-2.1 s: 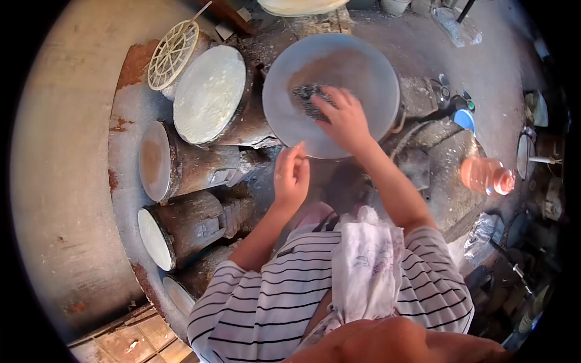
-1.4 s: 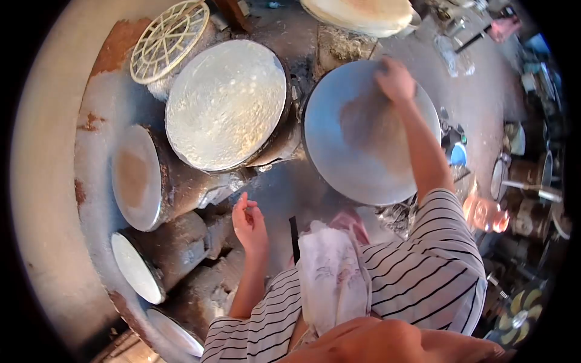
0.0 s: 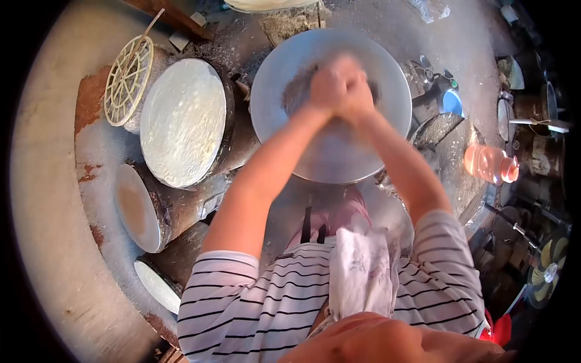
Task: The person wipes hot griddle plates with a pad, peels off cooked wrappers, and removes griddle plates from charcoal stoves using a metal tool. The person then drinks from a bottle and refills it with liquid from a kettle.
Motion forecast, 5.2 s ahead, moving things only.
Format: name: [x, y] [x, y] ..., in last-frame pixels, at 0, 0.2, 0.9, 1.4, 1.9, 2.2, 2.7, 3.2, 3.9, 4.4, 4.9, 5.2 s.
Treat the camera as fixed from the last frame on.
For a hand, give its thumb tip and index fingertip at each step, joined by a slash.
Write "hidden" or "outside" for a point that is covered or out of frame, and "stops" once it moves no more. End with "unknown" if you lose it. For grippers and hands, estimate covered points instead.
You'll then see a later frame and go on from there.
dark steel-wool scouring pad: [350, 86] [348, 124] [347, 58] [361, 60] [283, 95] [297, 89] [283, 116] [372, 108] [380, 80] [355, 39] [340, 25] [365, 55]
left hand: [359, 83]/[359, 74] [360, 106]/[361, 93] [364, 57]/[365, 56] [376, 54]/[375, 57] [297, 93]/[301, 89] [309, 85]/[313, 81] [287, 104]/[296, 107] [372, 97]/[369, 96] [403, 78]/[400, 76] [372, 37]/[371, 37] [351, 24]/[350, 23] [389, 49]/[389, 47]
right hand: [329, 91]/[335, 76] [330, 123]/[334, 103] [335, 72]/[344, 62] [353, 67]/[363, 60] [290, 112]/[283, 106] [301, 106]/[294, 97] [286, 126]/[280, 116] [356, 118]/[352, 104] [373, 82]/[378, 77] [355, 50]/[357, 46] [325, 37]/[327, 34] [367, 62]/[365, 57]

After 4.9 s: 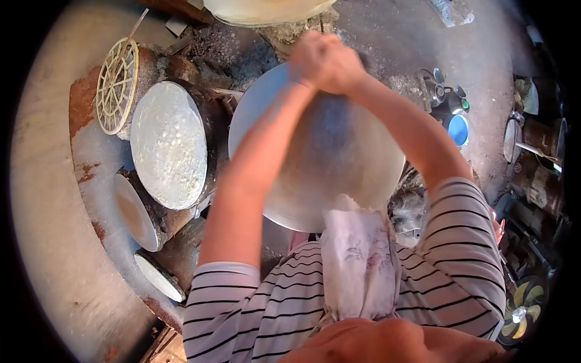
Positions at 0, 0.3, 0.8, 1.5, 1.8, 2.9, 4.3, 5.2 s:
dark steel-wool scouring pad: [338, 56] [361, 106] [373, 107] [355, 58] [306, 56] [344, 221] [315, 210] [273, 183]
left hand: [352, 58]/[351, 54] [392, 107]/[392, 100] [387, 99]/[381, 94] [392, 164]/[389, 132] [230, 223]/[213, 207] [207, 262]/[198, 254] [323, 212]/[323, 204] [283, 193]/[288, 181]
right hand: [316, 72]/[320, 65] [362, 114]/[362, 104] [357, 111]/[360, 94] [345, 60]/[354, 61] [285, 62]/[297, 61] [344, 228]/[346, 223] [301, 207]/[303, 196] [271, 183]/[270, 169]

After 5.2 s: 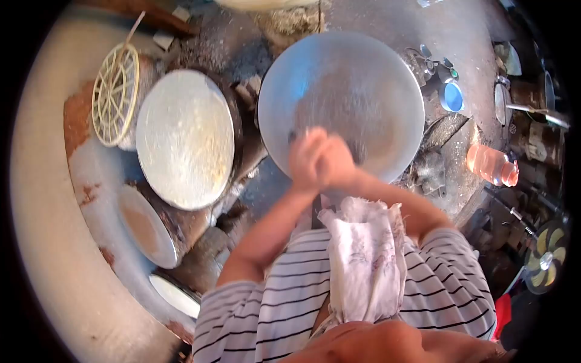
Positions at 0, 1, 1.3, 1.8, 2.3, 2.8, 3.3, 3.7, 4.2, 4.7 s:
dark steel-wool scouring pad: [313, 147] [406, 117] [334, 31] [157, 263] [153, 255] [157, 275] [171, 268] [115, 203] [167, 258] [155, 236]
left hand: [330, 151]/[331, 139] [383, 140]/[384, 121] [285, 234]/[276, 225] [199, 306]/[190, 304] [151, 270]/[142, 270] [166, 298]/[161, 299] [179, 302]/[174, 302] [173, 294]/[166, 294] [165, 287]/[155, 286] [157, 239]/[150, 231]
right hand: [308, 152]/[305, 137] [401, 131]/[408, 119] [319, 30]/[329, 22] [166, 268]/[161, 265] [158, 261]/[155, 257] [163, 276]/[160, 274] [177, 272]/[175, 268] [115, 211]/[114, 204] [173, 265]/[169, 262] [156, 246]/[153, 239]

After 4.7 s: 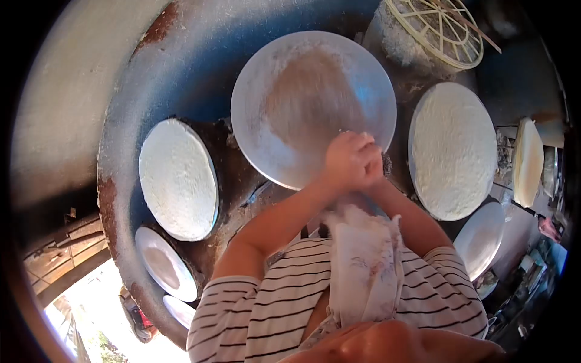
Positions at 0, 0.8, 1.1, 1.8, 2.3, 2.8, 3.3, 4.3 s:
dark steel-wool scouring pad: [370, 160] [301, 125] [275, 114] [324, 56] [350, 28] [308, 189] [184, 281] [182, 306]
left hand: [374, 168]/[378, 149] [314, 55]/[314, 50] [284, 108]/[284, 102] [266, 56]/[268, 50] [230, 172]/[211, 159] [212, 257]/[192, 253] [195, 320]/[182, 321] [188, 332]/[183, 334]
right hand: [321, 147]/[327, 135] [293, 75]/[294, 67] [270, 130]/[268, 122] [254, 101]/[252, 100] [336, 26]/[344, 24] [311, 204]/[303, 199] [188, 286]/[185, 283] [188, 308]/[186, 305]

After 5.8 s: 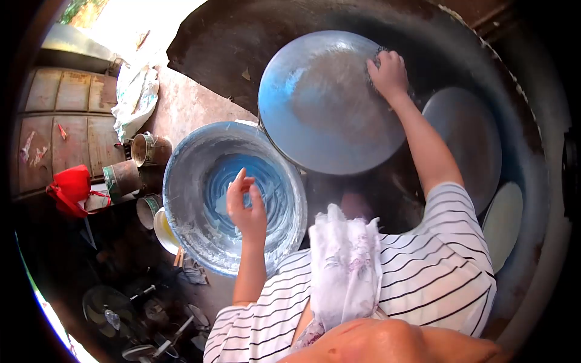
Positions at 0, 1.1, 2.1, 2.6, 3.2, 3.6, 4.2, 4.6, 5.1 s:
dark steel-wool scouring pad: [381, 62] [393, 115] [490, 188] [375, 344] hidden hidden outside hidden hidden
thin round pale wrapper: [503, 225] [503, 225] [503, 225] [503, 225] [503, 225] [500, 230] [503, 220] [499, 214] [516, 237]
left hand: [253, 186]/[245, 169] [253, 205]/[240, 190] [338, 201]/[340, 182] [448, 295]/[459, 294] [424, 344]/[432, 345] [479, 281]/[488, 278] [486, 264]/[489, 258] [495, 243]/[494, 241] [523, 258]/[524, 254]
right hand: [368, 62]/[378, 62] [380, 122]/[386, 115] [482, 184]/[486, 188] [373, 342]/[375, 342] outside outside outside outside [451, 351]/[454, 348]

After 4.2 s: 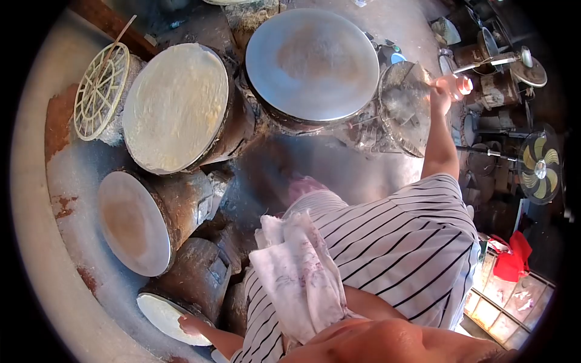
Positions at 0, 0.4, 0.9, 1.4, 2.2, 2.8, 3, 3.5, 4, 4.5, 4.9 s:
thin round pale wrapper: [172, 319] [175, 315] [159, 327] [162, 327] [162, 327] [129, 336] [141, 327] [108, 42] outside outside hidden
left hand: [183, 317]/[183, 319] [185, 327]/[187, 327] [166, 351]/[168, 352] [174, 339]/[170, 338] [150, 351]/[153, 352] [135, 360]/[133, 362] outside unknown
right hand: [432, 86]/[435, 85] [409, 94]/[412, 90] [141, 253]/[138, 253] [125, 272]/[125, 270] [120, 271]/[120, 270] [118, 290]/[106, 286] [118, 277]/[119, 274] outside outside outside [355, 162]/[352, 160]

